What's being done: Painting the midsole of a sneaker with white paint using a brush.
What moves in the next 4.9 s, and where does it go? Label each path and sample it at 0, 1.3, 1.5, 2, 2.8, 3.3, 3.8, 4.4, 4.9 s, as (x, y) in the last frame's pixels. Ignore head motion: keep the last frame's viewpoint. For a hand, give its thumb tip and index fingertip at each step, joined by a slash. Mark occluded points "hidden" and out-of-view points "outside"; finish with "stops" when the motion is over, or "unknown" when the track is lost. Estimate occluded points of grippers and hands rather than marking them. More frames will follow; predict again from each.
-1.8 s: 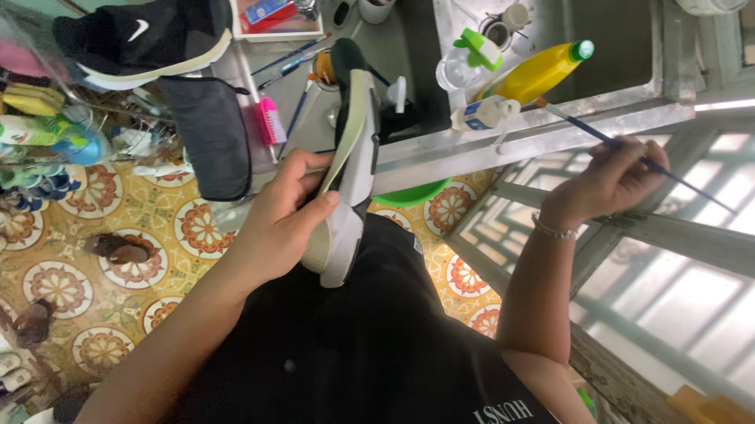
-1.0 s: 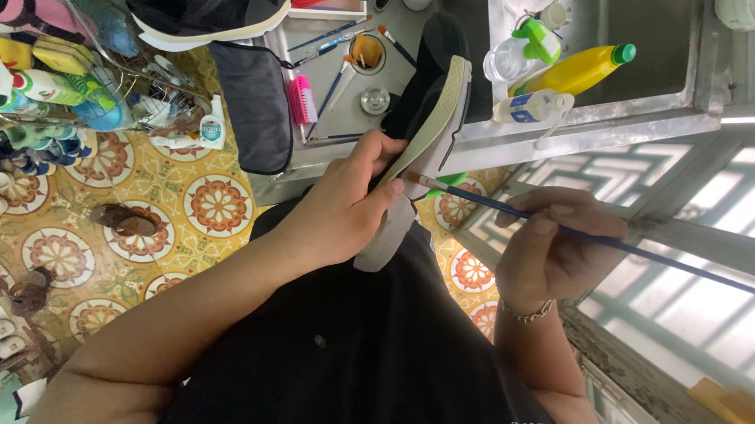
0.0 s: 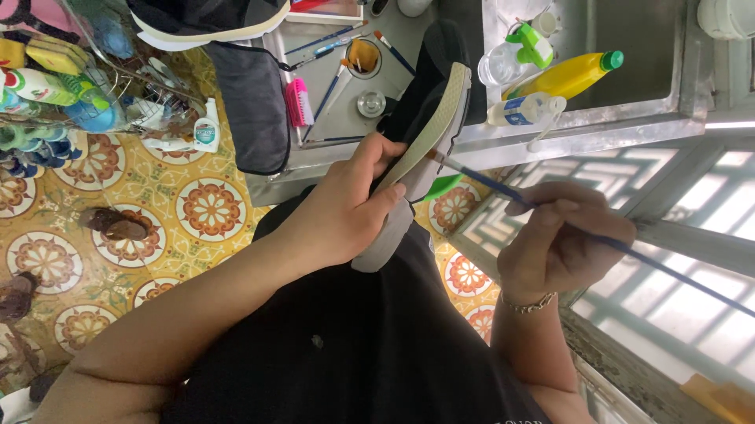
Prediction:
black sneaker with cream and white sole: (414, 150) (412, 151) (413, 153) (392, 155) (398, 157) stops
long blue paintbrush: (590, 233) (591, 213) (616, 201) (685, 170) (584, 120) (618, 128) (655, 146) (651, 150) (647, 149)
left hand: (399, 186)/(397, 155) (394, 185)/(394, 154) (395, 186)/(394, 155) (374, 184)/(379, 151) (381, 183)/(383, 157) (381, 184)/(382, 159) (385, 186)/(384, 162) (385, 184)/(384, 156) (388, 183)/(388, 156)
right hand: (550, 203)/(575, 206) (553, 176)/(580, 191) (592, 163)/(612, 179) (677, 148)/(678, 157) (560, 109)/(570, 112) (598, 115)/(602, 119) (645, 129)/(642, 137) (647, 132)/(646, 142) (648, 134)/(643, 144)

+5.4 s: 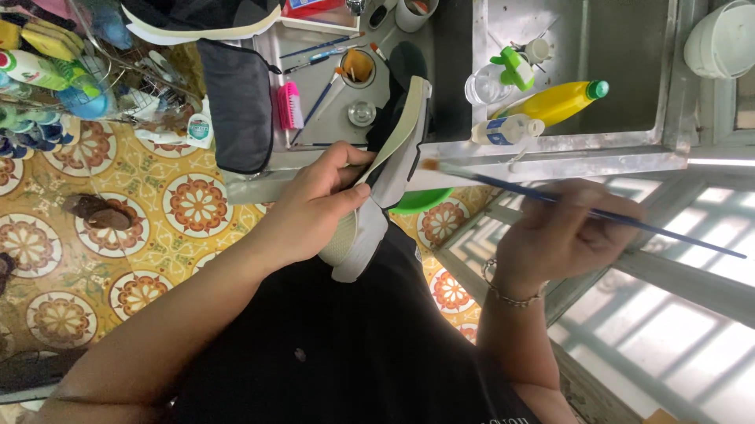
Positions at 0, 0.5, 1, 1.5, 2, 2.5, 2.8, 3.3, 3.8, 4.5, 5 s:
black sneaker with cream and white sole: (387, 168) (382, 167) (386, 166) (386, 167) (385, 168) (384, 168) (383, 169) (387, 165) (387, 166) (380, 167) (354, 175)
long blue paintbrush: (582, 208) (564, 194) (567, 201) (562, 206) (565, 208) (549, 208) (544, 210) (513, 205) (517, 216) (535, 231) (634, 187)
left hand: (368, 187)/(376, 166) (365, 189)/(372, 165) (368, 190)/(373, 167) (367, 191)/(374, 166) (366, 191)/(372, 169) (364, 191)/(368, 166) (365, 192)/(372, 166) (368, 190)/(373, 168) (368, 190)/(374, 166) (365, 193)/(370, 164) (332, 207)/(337, 162)
right hand: (593, 191)/(579, 199) (534, 159)/(553, 175) (534, 163)/(551, 179) (524, 171)/(548, 187) (523, 171)/(547, 187) (501, 175)/(520, 194) (496, 185)/(516, 197) (479, 188)/(500, 194) (486, 209)/(513, 210) (503, 211)/(531, 222) (620, 169)/(630, 175)

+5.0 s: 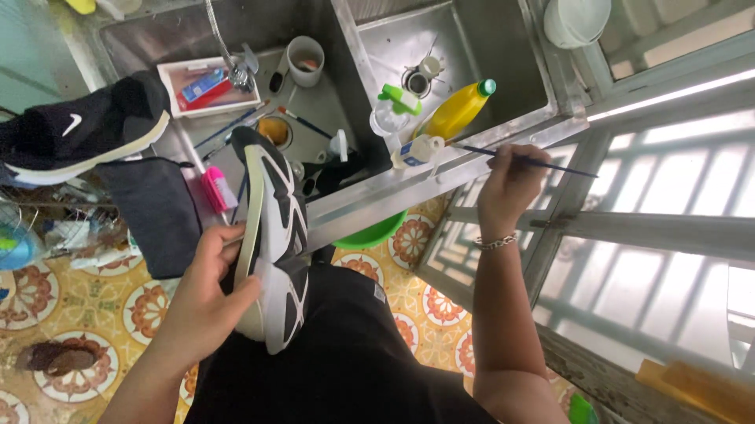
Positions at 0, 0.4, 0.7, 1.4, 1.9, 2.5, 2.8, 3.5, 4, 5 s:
black sneaker with cream and white sole: (271, 240) (268, 240) (260, 246) (243, 258) (244, 256) (253, 253) (255, 251) (247, 253) (255, 250) (273, 239)
long blue paintbrush: (523, 159) (486, 147) (465, 141) (512, 155) (528, 167) (514, 176) (508, 163) (471, 141) (524, 157) (519, 159)
left hand: (259, 278)/(251, 234) (257, 287)/(245, 234) (250, 295)/(236, 239) (233, 307)/(220, 254) (236, 308)/(221, 250) (243, 309)/(233, 250) (244, 304)/(233, 248) (238, 308)/(225, 250) (246, 303)/(233, 244) (259, 295)/(259, 230)
right hand: (506, 148)/(516, 150) (466, 141)/(473, 140) (445, 141)/(453, 139) (494, 146)/(503, 148) (523, 155)/(529, 159) (520, 166)/(520, 173) (495, 153)/(501, 159) (450, 139)/(460, 142) (511, 142)/(518, 150) (546, 168)/(536, 169)

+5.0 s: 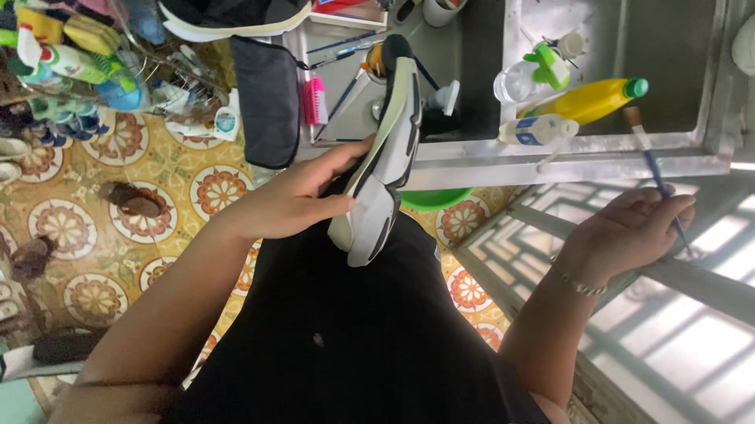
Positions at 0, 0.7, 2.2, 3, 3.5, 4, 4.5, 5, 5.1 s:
long blue paintbrush: (661, 183) (496, 207) (510, 228) (516, 193) (496, 162) (457, 164) (480, 146) (466, 165) (493, 147)
right hand: (692, 204)/(676, 201) (470, 201)/(494, 204) (464, 212)/(494, 219) (478, 178)/(504, 180) (450, 158)/(473, 161) (416, 179)/(437, 167) (444, 150)/(465, 147) (427, 174)/(446, 164) (466, 143)/(487, 140)

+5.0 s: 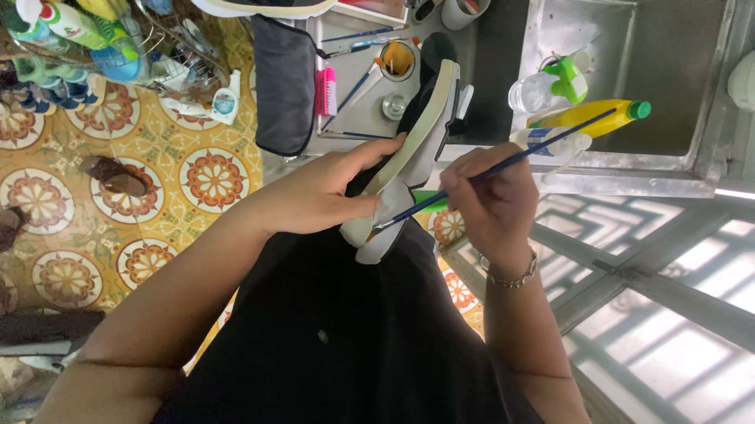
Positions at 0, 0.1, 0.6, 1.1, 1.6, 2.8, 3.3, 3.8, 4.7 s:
black sneaker with cream and white sole: (410, 154) (410, 154) (411, 154) (408, 152) (405, 155) (329, 133) (256, 136) (173, 140) (401, 155)
long blue paintbrush: (493, 171) (523, 155) (517, 179) (552, 167) (704, 216) (609, 161) (652, 185) (675, 209) (563, 223)
left hand: (377, 206)/(403, 139) (379, 207)/(402, 141) (382, 205)/(405, 142) (379, 203)/(403, 139) (370, 205)/(396, 145) (291, 177)/(306, 113) unknown
right hand: (452, 176)/(473, 168) (495, 148)/(517, 147) (476, 176)/(500, 173) (516, 152)/(539, 160) (705, 192)/(699, 201) (585, 147)/(594, 153) (633, 161)/(638, 171) (677, 189)/(673, 200) (600, 212)/(580, 227)

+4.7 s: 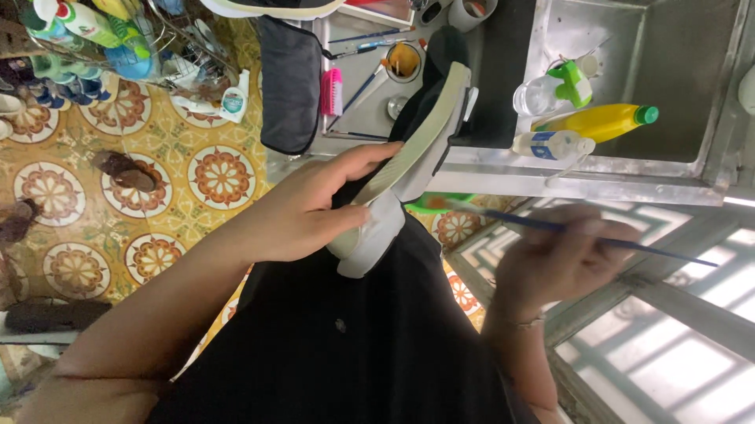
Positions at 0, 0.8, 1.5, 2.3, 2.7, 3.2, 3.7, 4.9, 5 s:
black sneaker with cream and white sole: (409, 160) (382, 157) (379, 156) (373, 156) (379, 155) (375, 157) (370, 160) (361, 159) (359, 159)
long blue paintbrush: (569, 231) (515, 224) (537, 220) (490, 226) (492, 230) (486, 268) (475, 297) (488, 220) (490, 219)
left hand: (366, 216)/(396, 143) (351, 215)/(374, 140) (349, 213)/(372, 139) (345, 212)/(369, 139) (340, 208)/(370, 139) (341, 205)/(367, 140) (342, 204)/(363, 140) (334, 188)/(357, 140) (329, 187)/(352, 138)
right hand: (606, 221)/(586, 235) (499, 208)/(519, 217) (515, 197)/(531, 211) (456, 210)/(480, 212) (445, 214)/(471, 218) (429, 235)/(461, 239) (423, 255)/(446, 260) (475, 202)/(491, 211) (495, 197)/(510, 209)

